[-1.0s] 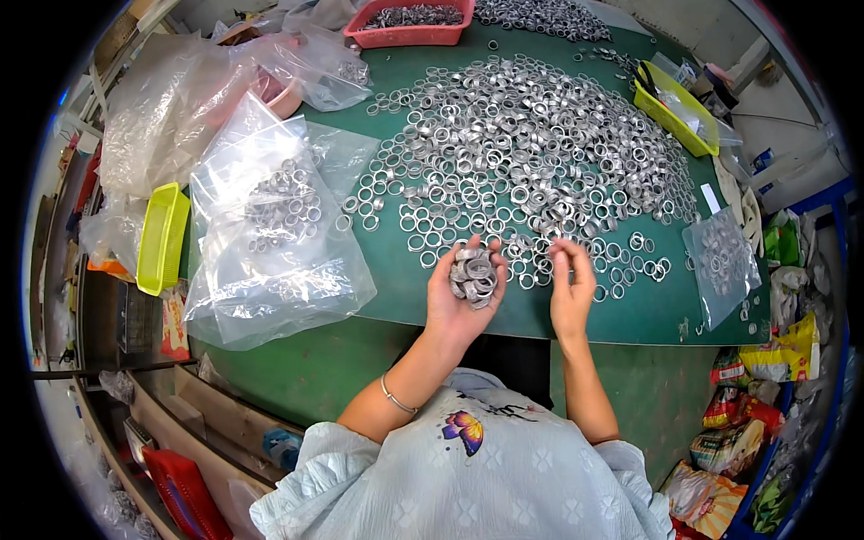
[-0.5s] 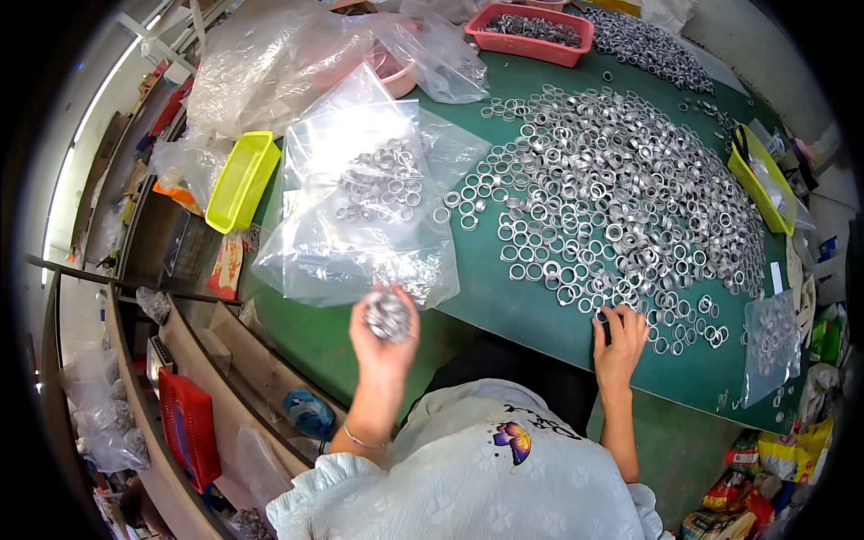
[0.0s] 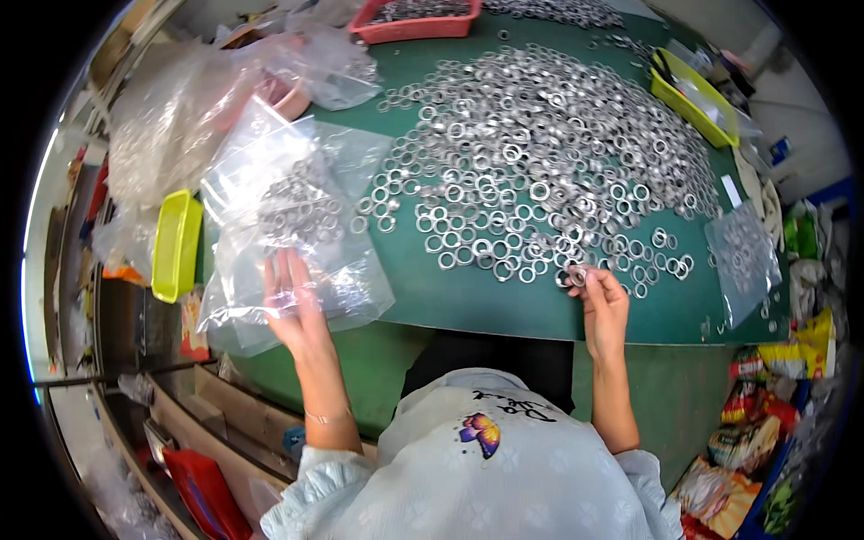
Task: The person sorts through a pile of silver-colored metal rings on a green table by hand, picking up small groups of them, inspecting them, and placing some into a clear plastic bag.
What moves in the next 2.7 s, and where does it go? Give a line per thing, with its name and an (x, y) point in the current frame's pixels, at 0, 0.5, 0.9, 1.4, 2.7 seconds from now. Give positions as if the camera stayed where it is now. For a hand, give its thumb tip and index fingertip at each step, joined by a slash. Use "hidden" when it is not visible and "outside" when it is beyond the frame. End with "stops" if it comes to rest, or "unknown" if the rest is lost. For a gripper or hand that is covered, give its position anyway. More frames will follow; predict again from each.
small group of silver metal rings: (574, 277) (565, 273) (564, 245) (544, 261) (541, 271)
small group of silver metal rings: hidden hidden (523, 230) (524, 267) (496, 282)
left hand: (272, 276)/(269, 256) (503, 293)/(513, 272) (522, 245)/(527, 232) (520, 274)/(537, 246) (488, 261)/(515, 257)
right hand: (588, 277)/(582, 275) (572, 271)/(562, 255) (561, 254)/(566, 248) (548, 271)/(545, 267) (526, 277)/(518, 260)

